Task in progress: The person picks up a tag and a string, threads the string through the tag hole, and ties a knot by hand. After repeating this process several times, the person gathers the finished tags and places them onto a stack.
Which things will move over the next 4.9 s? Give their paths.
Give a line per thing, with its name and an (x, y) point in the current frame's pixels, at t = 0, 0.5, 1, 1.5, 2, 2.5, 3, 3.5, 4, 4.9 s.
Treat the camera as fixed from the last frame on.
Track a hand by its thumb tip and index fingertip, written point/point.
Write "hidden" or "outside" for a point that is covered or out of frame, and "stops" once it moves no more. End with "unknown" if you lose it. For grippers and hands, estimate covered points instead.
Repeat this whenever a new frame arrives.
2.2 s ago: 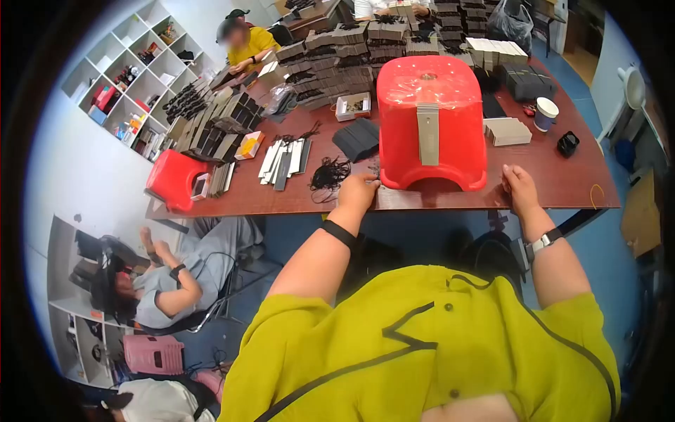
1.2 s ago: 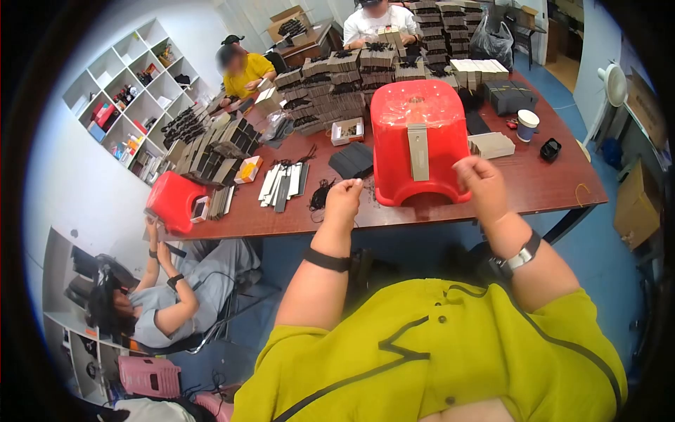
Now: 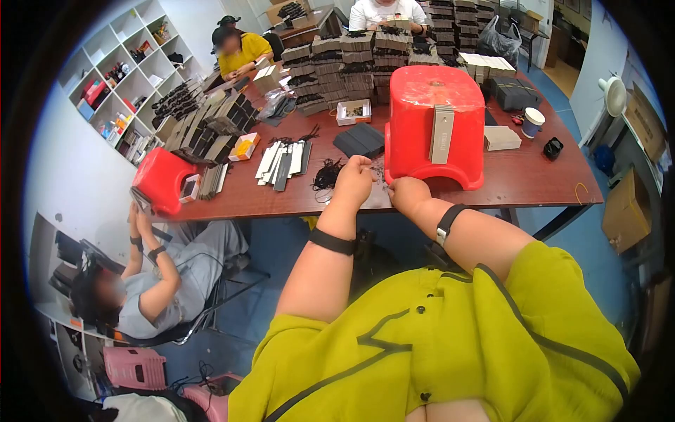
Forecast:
black string: hidden (375, 170) (414, 167) (419, 168) (413, 167) (414, 164) (417, 169) (428, 138) (418, 144) (436, 200)
left hand: (366, 167)/(368, 165) (371, 168)/(370, 170) (415, 172)/(411, 172) (419, 174)/(416, 173) (410, 168)/(407, 164) (413, 168)/(414, 165) (426, 176)/(424, 175) (367, 150)/(368, 155) (354, 149)/(357, 150) (435, 195)/(434, 194)
right hand: (390, 191)/(394, 192) (393, 174)/(395, 177) (420, 159)/(416, 163) (424, 161)/(419, 163) (419, 167)/(415, 168) (421, 169)/(412, 164) (425, 164)/(417, 164) (502, 121)/(497, 117) (497, 130)/(493, 125) (440, 189)/(442, 177)

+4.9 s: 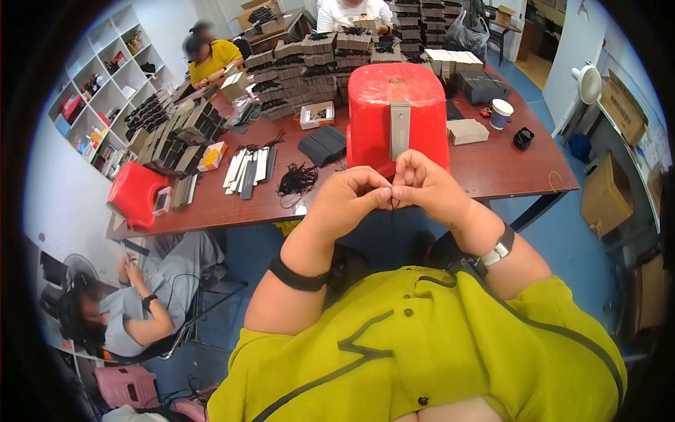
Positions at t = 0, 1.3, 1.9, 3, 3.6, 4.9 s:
black string: (392, 198) (380, 184) (384, 182) (375, 167) (386, 177) (403, 218)
left hand: (391, 193)/(391, 192) (373, 171)/(375, 174) (367, 178)/(365, 155) (373, 172)/(372, 169) (385, 182)/(382, 176) (395, 219)/(400, 213)
right hand: (396, 187)/(398, 174) (388, 185)/(383, 186) (395, 181)/(395, 180) (385, 166)/(378, 168) (399, 187)/(398, 181) (413, 218)/(416, 209)

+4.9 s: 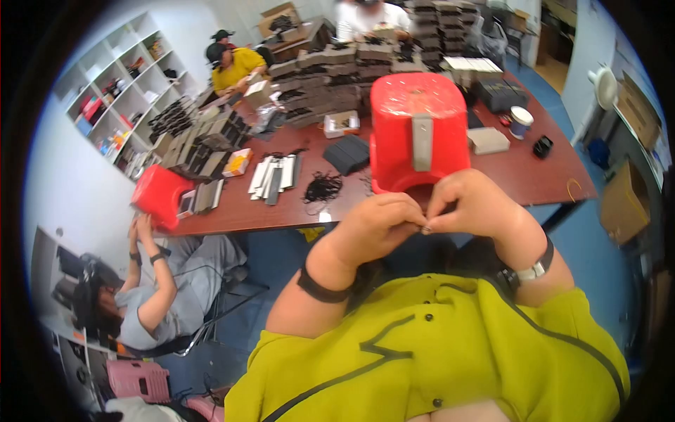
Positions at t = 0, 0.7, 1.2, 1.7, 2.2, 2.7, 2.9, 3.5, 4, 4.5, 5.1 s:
black string: (424, 227) (408, 183) (411, 191) (402, 182) (394, 178) (422, 134) (421, 129) (419, 132) (419, 138) stops
left hand: (417, 228)/(421, 222) (389, 176)/(385, 174) (409, 195)/(405, 189) (387, 175)/(388, 175) (359, 166)/(364, 166) (416, 136)/(409, 136) (413, 130)/(407, 133) (407, 136)/(400, 139) (414, 151)/(412, 139) (415, 150)/(415, 143) (416, 151)/(416, 144)
right hand: (434, 227)/(437, 218) (421, 177)/(417, 183) (419, 187)/(412, 191) (421, 187)/(414, 188) (431, 191)/(425, 180) (428, 134)/(434, 130) (429, 129)/(437, 125) (430, 130)/(436, 126) (417, 166)/(437, 133) (419, 169)/(441, 136) (437, 149)/(441, 140)

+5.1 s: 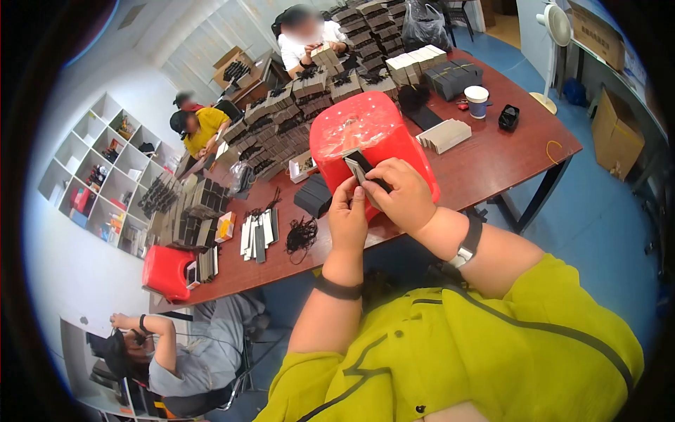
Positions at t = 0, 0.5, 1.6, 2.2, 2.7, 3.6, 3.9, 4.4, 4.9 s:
black string: (358, 177) (356, 175) (355, 176) (354, 184) (354, 187) (345, 230) (353, 231) (389, 194) hidden
gray and white paper tag: (364, 184) (365, 179) (360, 180) (371, 216) (362, 209) (363, 249) (360, 265) (377, 231) (361, 235)
left hand: (360, 188)/(359, 179) (359, 188)/(363, 184) (359, 191)/(351, 183) (355, 201)/(357, 199) (348, 199)/(351, 198) (336, 226)/(336, 214) (343, 230)/(328, 195) (391, 249)/(386, 232) (355, 250)/(345, 237)
right hand: (373, 184)/(374, 174) (370, 181)/(373, 164) (366, 180)/(367, 172) (358, 172)/(355, 173) (360, 175)/(360, 179) (350, 230)/(340, 224) (352, 227)/(346, 229) (400, 164)/(391, 170) (393, 196)/(386, 182)

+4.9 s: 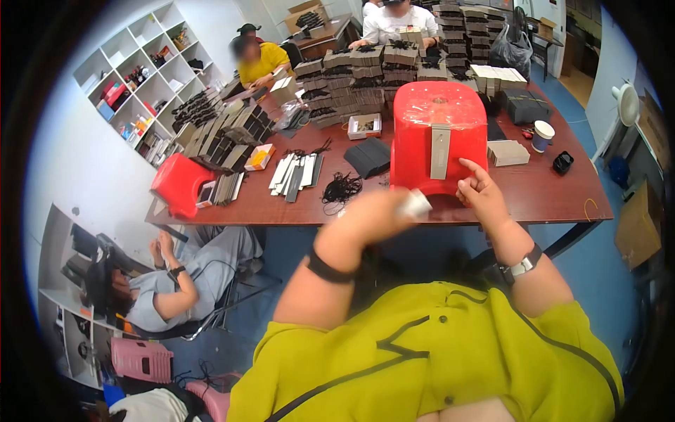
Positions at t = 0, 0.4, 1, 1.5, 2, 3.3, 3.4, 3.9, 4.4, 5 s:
gray and white paper tag: (415, 207) (308, 166) (308, 171) stops
black string: hidden hidden hidden hidden hidden hidden hidden (362, 198) (415, 193) (455, 189)
left hand: (412, 218)/(404, 202) (322, 178)/(311, 171) (325, 155)/(325, 152) (385, 191)/(378, 195) (384, 199)/(378, 196) (381, 186)/(378, 188) (382, 187)/(379, 189) (367, 183)/(361, 189) (405, 193)/(408, 194) (448, 193)/(446, 196)
right hand: (461, 182)/(457, 167) (457, 195)/(450, 193) (458, 199)/(451, 198) (458, 199)/(452, 200) (454, 203)/(448, 204) (384, 186)/(385, 188) (383, 185)/(386, 188) (409, 186)/(408, 191) (430, 197)/(427, 198) (466, 182)/(462, 181)

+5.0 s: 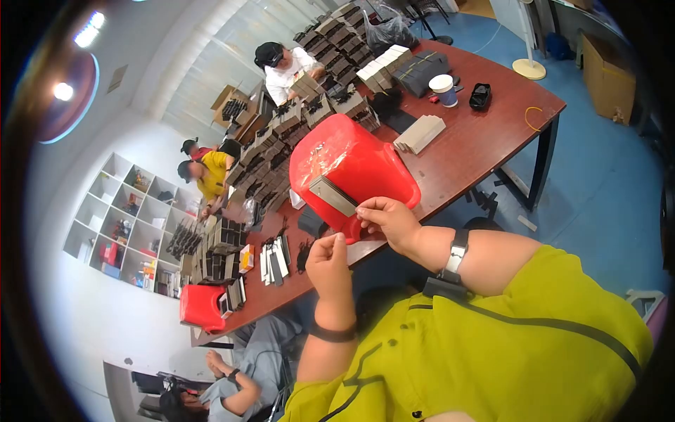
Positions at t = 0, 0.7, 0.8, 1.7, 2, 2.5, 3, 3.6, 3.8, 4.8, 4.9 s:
black string: (350, 225) (344, 244) (342, 243) (341, 242) (337, 245) (338, 255) (337, 251) (347, 221) (329, 259) (346, 251) (346, 251)
left hand: (340, 236)/(342, 238) (344, 248)/(341, 251) (343, 247)/(339, 250) (343, 249)/(339, 249) (337, 251)/(335, 248) (333, 259)/(333, 252) (332, 254)/(334, 252) (318, 275)/(320, 279) (289, 279)/(293, 284) (340, 255)/(344, 249) (340, 256)/(345, 251)
right hand: (361, 210)/(359, 211) (351, 227)/(344, 226) (350, 229)/(344, 228) (350, 236)/(344, 235) (348, 245)/(344, 244) (342, 249)/(340, 254) (343, 255)/(341, 259) (379, 161)/(382, 164) (367, 191)/(367, 194) (354, 245)/(352, 248) (352, 247)/(351, 250)

